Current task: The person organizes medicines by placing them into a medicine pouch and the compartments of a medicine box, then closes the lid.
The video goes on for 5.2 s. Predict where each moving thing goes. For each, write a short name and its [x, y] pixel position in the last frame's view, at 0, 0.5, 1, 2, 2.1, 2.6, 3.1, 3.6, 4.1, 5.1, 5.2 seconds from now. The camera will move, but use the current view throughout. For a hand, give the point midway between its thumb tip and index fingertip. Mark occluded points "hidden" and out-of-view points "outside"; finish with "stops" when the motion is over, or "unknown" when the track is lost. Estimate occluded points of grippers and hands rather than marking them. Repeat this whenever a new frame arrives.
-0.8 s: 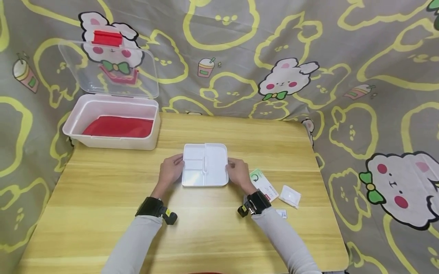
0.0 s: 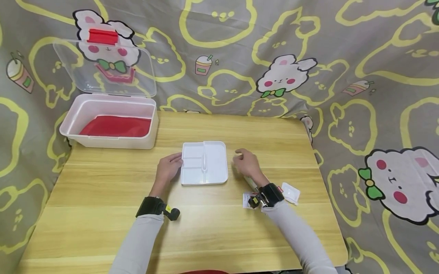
green and white medicine box: [261, 183] [260, 183] [258, 183] [258, 182] [258, 182] [256, 179] [247, 169] [233, 159] [218, 157] [215, 161] [215, 161]
right hand: [236, 155] [262, 166] [262, 181] [259, 183] [259, 183] [258, 178] [249, 168] [234, 158] [218, 159] stops

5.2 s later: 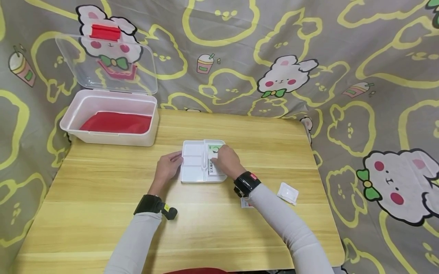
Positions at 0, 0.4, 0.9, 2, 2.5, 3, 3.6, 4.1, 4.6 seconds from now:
red and white sachets: [246, 202] [246, 202] [246, 202] [246, 202] [246, 202] [248, 199] [247, 194] [239, 176] [217, 146]
right hand: [216, 160] [217, 159] [217, 158] [235, 154] [237, 176] [250, 192] [250, 186] [242, 168] [224, 140]

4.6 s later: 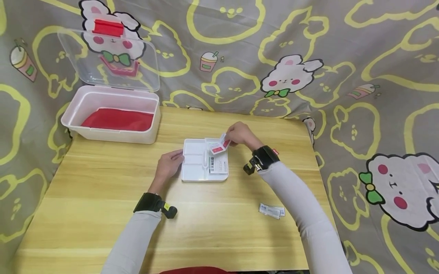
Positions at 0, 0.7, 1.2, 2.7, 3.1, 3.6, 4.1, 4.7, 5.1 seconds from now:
red and white sachets: [219, 145] [195, 144] [191, 148] [190, 147] [190, 147] [189, 147] [189, 147] [194, 148] [194, 148]
right hand: [226, 140] [205, 139] [199, 140] [191, 149] [193, 153] [194, 154] [192, 153] [209, 142] [246, 147]

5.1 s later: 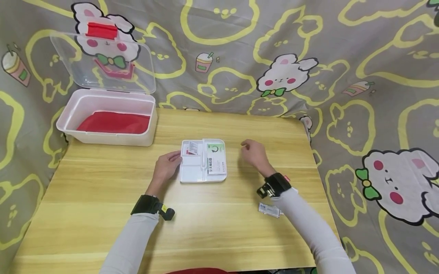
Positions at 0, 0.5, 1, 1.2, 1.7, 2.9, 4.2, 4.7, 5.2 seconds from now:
blue and white adhesive bandage strips: [270, 210] [270, 210] [270, 210] [270, 210] [269, 210] [271, 206] [233, 159] [214, 146] [196, 153]
small white packet: [287, 193] [287, 193] [284, 192] [281, 194] [296, 191] stops
right hand: [243, 147] [280, 170] [285, 191] [280, 193] [273, 210] [274, 208] [239, 159] [221, 146] [202, 151]

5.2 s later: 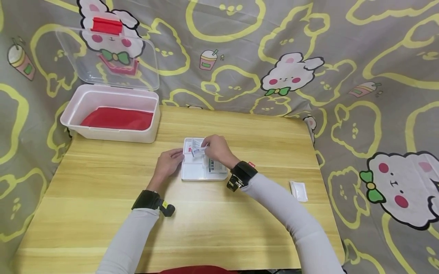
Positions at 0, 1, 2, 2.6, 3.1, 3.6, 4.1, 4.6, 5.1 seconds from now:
blue and white adhesive bandage strips: [198, 151] [188, 156] [187, 157] [194, 157] stops
small white packet: [298, 191] [298, 191] [298, 191] [298, 191] [298, 191] [298, 192] [301, 196] [292, 186] [268, 169]
right hand: [205, 149] [192, 155] [192, 158] [205, 150] [249, 149] [298, 177] [308, 188] [296, 187] [270, 171]

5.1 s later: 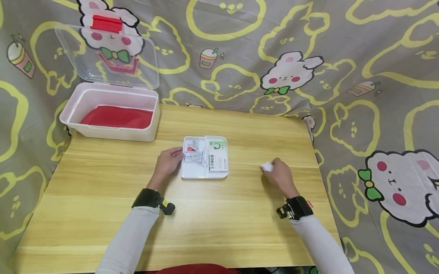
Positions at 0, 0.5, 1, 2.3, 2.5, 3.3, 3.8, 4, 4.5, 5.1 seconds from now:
white compartment tray: [204, 158] [204, 158] [204, 158] [204, 158] [204, 158] [205, 158] [207, 159] [207, 161] [214, 170] [215, 170]
small white packet: [268, 167] [214, 155] [190, 167] [192, 167] [192, 167] [198, 172] stops
left hand: [181, 151] [181, 151] [181, 151] [182, 151] [182, 151] [182, 151] [181, 153] [180, 158] [185, 176] [195, 165]
right hand: [270, 169] [216, 157] [192, 170] [190, 178] [189, 179] [195, 175] [199, 180] [205, 182] [235, 171] [239, 170]

